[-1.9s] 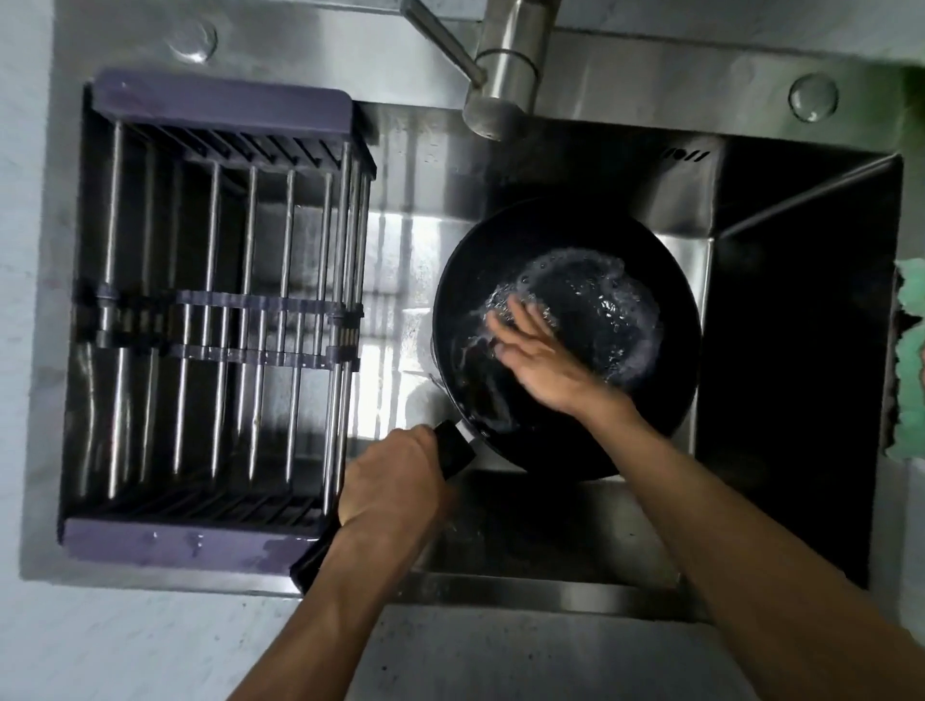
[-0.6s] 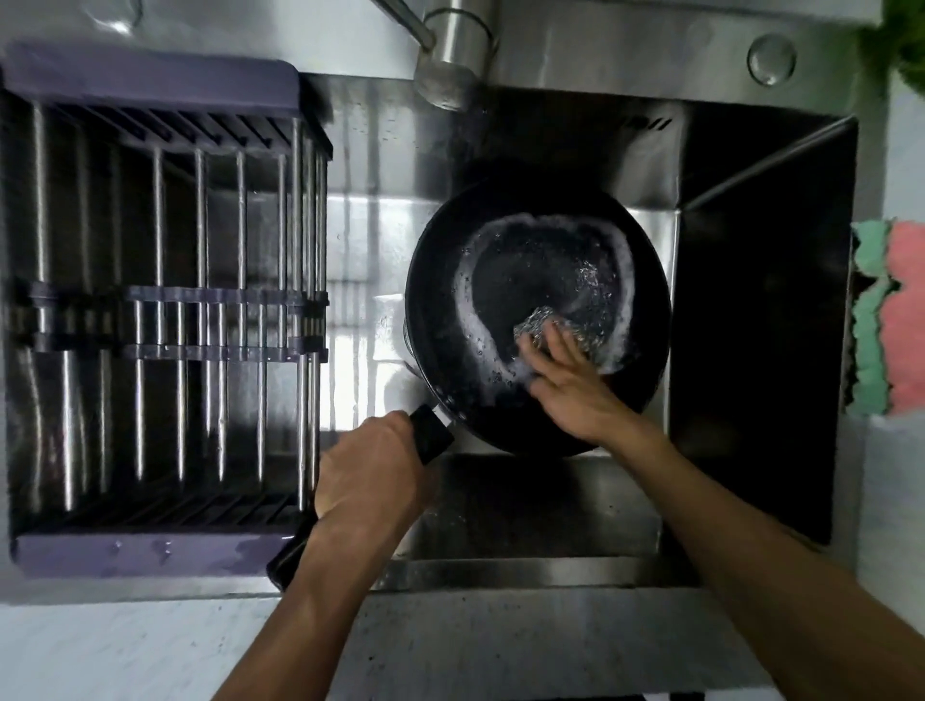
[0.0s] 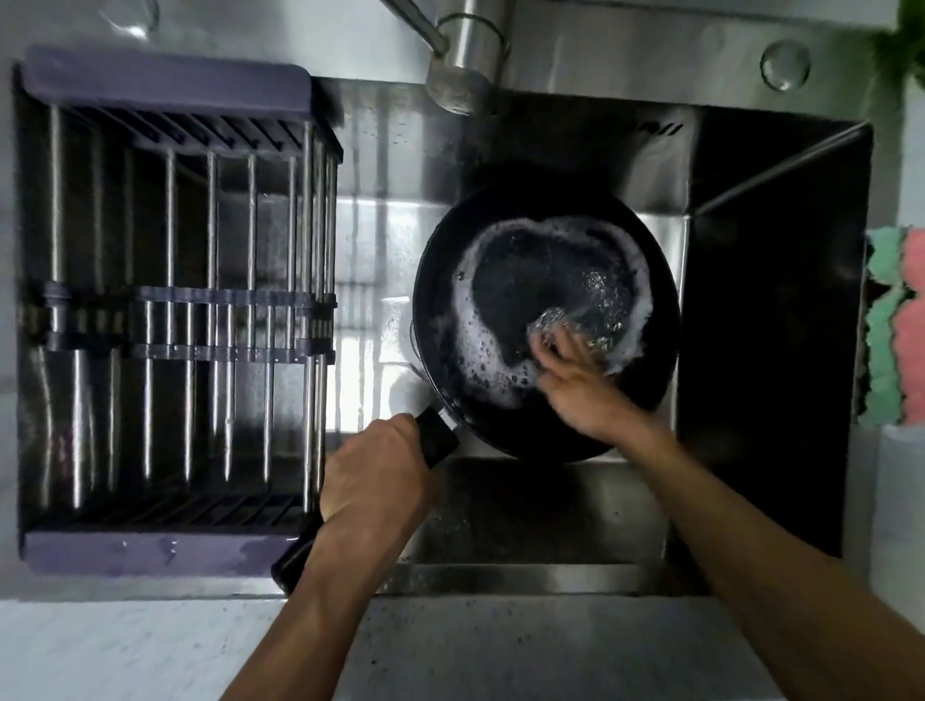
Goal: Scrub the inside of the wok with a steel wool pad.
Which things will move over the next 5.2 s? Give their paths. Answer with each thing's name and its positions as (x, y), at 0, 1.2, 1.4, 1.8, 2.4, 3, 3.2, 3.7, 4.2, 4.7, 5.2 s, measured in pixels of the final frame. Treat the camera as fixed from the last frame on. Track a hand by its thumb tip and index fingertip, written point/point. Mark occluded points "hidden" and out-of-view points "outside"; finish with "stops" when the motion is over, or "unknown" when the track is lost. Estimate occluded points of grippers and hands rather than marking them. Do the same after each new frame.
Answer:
steel wool pad: (556, 332) (528, 357) (560, 267) (508, 321) (517, 268) (479, 376) (542, 411) (532, 398) (494, 268) (520, 301) (451, 250)
right hand: (500, 358)/(490, 324) (490, 367)/(480, 334) (520, 324)/(518, 288) (473, 338)/(469, 291) (512, 292)/(518, 241) (495, 397)/(484, 370) (503, 410)/(489, 384) (505, 413)/(491, 385) (495, 314)/(496, 279) (499, 319)/(493, 284) (445, 296)/(451, 250)

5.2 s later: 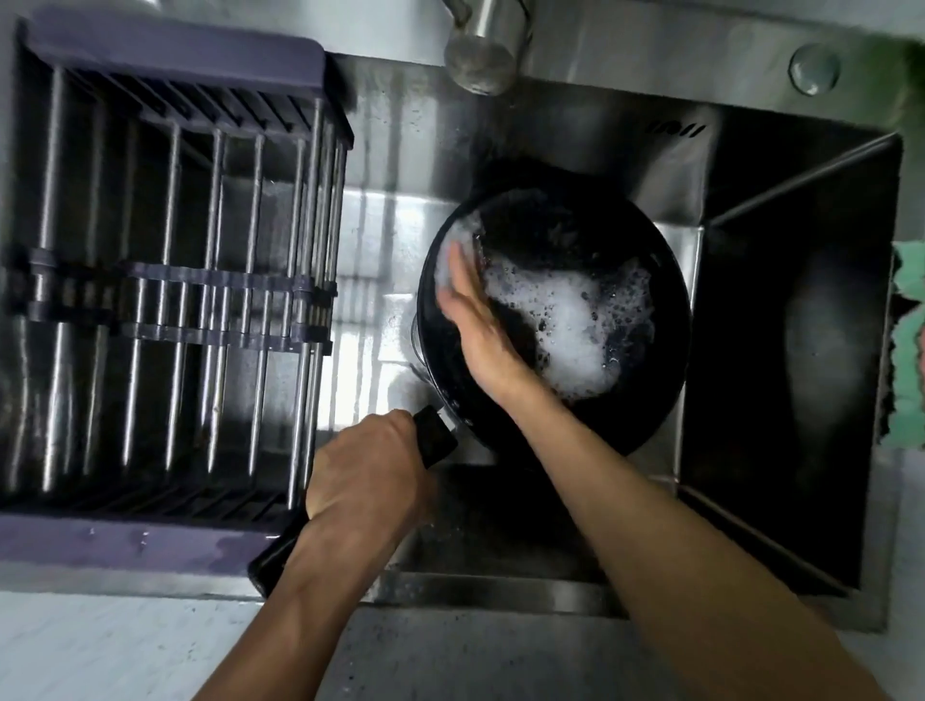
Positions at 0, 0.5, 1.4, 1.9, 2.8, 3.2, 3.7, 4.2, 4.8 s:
steel wool pad: (461, 246) (546, 255) (587, 245) (500, 394) (570, 302) (566, 331) (533, 291) (555, 336) (562, 261)
right hand: (452, 292)/(461, 247) (502, 292)/(518, 251) (544, 305)/(564, 265) (526, 427)/(520, 402) (531, 360)/(527, 325) (511, 363)/(512, 329) (506, 310)/(503, 284) (486, 360)/(488, 329) (515, 294)/(528, 266)

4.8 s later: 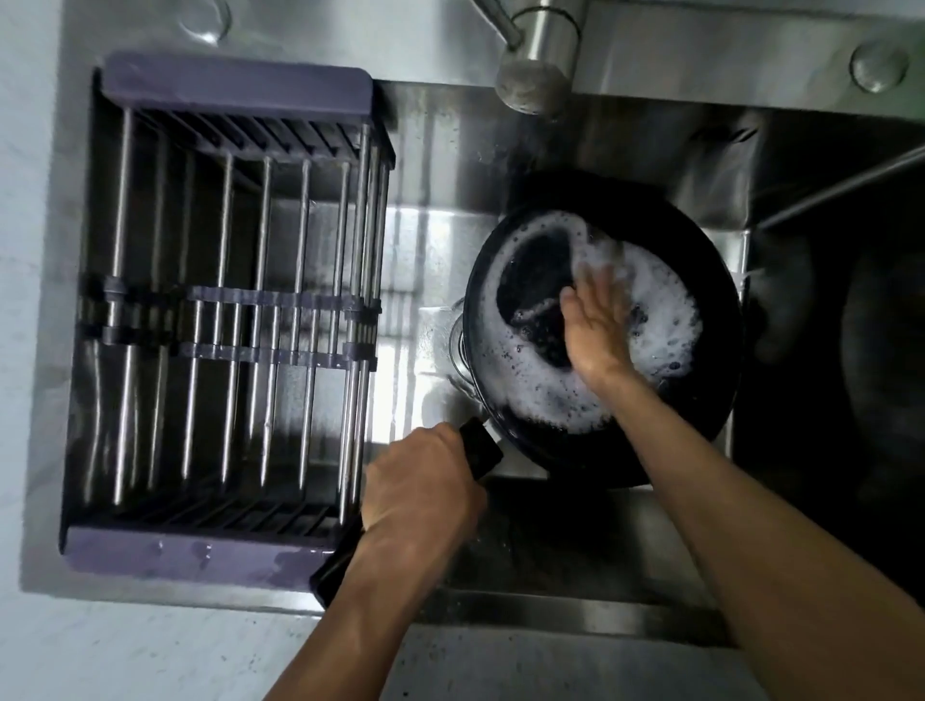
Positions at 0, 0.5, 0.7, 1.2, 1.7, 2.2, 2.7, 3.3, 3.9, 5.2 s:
steel wool pad: (600, 270) (536, 237) (671, 282) (653, 298) (539, 417) (582, 309) (530, 363) (565, 379) (586, 357) (581, 400)
right hand: (553, 305)/(564, 276) (520, 297)/(528, 241) (615, 317)/(637, 276) (615, 344)/(632, 325) (536, 449)/(520, 414) (570, 370)/(568, 328) (510, 396)/(503, 361) (536, 393)/(533, 367) (554, 387)/(542, 348) (588, 421)/(590, 409)

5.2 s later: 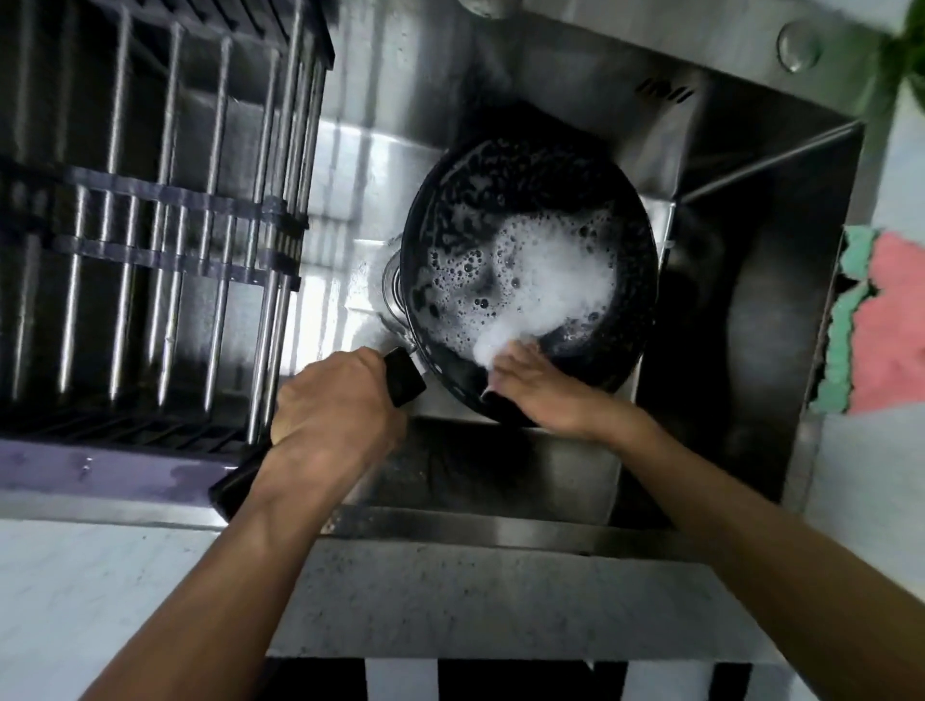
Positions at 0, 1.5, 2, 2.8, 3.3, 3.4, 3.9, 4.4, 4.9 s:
steel wool pad: (509, 347) (481, 303) (493, 192) (471, 342) (542, 231) (550, 286) (429, 202) (595, 218) (486, 329)
right hand: (513, 365)/(516, 357) (457, 321)/(453, 290) (498, 238)/(507, 187) (450, 338)/(444, 316) (502, 252)/(496, 236) (504, 300)/(503, 285) (403, 246)/(401, 214) (539, 274)/(553, 232) (456, 358)/(446, 344)

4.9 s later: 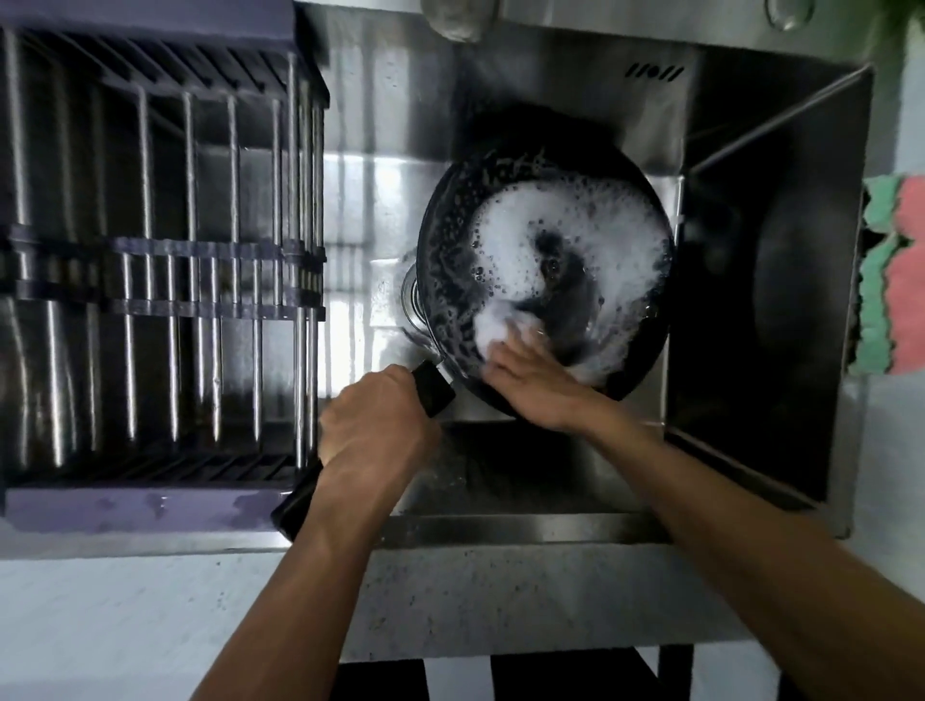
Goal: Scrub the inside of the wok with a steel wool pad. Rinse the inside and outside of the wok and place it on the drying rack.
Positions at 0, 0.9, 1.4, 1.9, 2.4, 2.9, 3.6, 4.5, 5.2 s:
black wok: (545, 275) (542, 276) (561, 285) stops
steel wool pad: (506, 330) (589, 370) (615, 328) (651, 281) (671, 241) (652, 228) (672, 242) (724, 264) (905, 144)
left hand: (412, 422)/(404, 394) (418, 423)/(408, 402) (412, 322)/(378, 264) outside (761, 187)/(713, 161) (636, 187)/(683, 186) (729, 225)/(739, 172) (701, 190)/(751, 169) (733, 232)/(739, 232)
right hand: (480, 362)/(469, 349) (584, 398)/(571, 388) (636, 339)/(636, 290) (677, 274)/(679, 229) (691, 195)/(672, 223) (696, 173)/(655, 136) (753, 199)/(754, 176) (792, 195)/(784, 150) outside

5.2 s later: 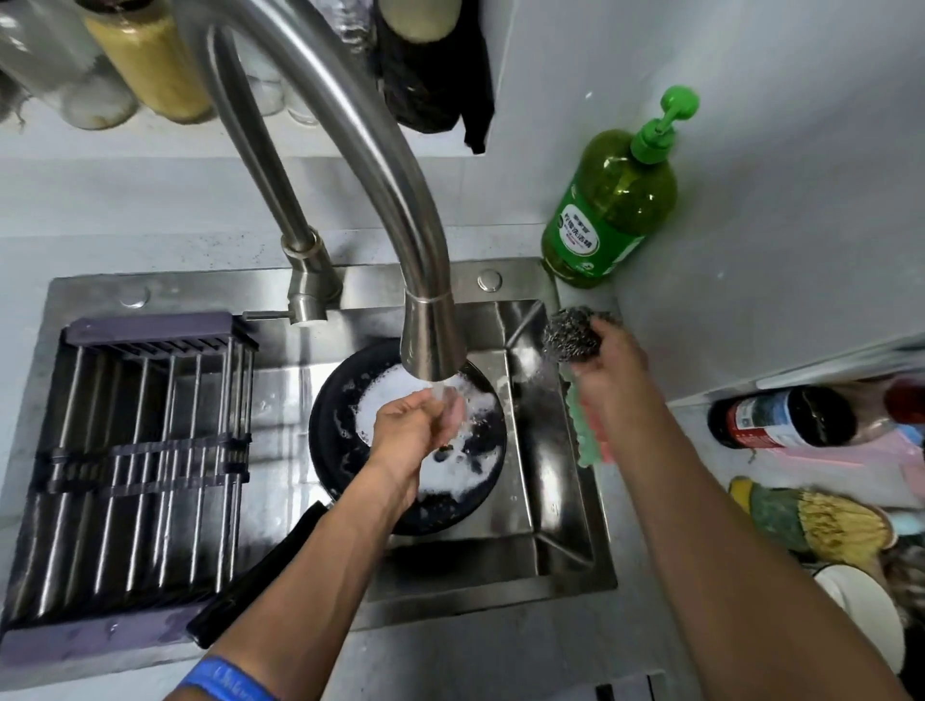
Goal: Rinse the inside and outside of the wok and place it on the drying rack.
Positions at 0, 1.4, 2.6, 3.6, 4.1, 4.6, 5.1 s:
steel wool pad: (571, 334) hidden (543, 330) stops
metal pull-out faucet spray head: (432, 337) (420, 347) (365, 358) (399, 422) (451, 416) (461, 381) (413, 341)
left hand: (447, 400)/(457, 398) (295, 560)/(285, 549) (292, 559)/(286, 537) (290, 556)/(283, 546) stops
right hand: (582, 323)/(581, 324) (391, 317)/(425, 350) (347, 347)/(357, 361) (372, 409)/(408, 434) (413, 408)/(455, 418) (431, 364)/(463, 392) (382, 341)/(412, 352)

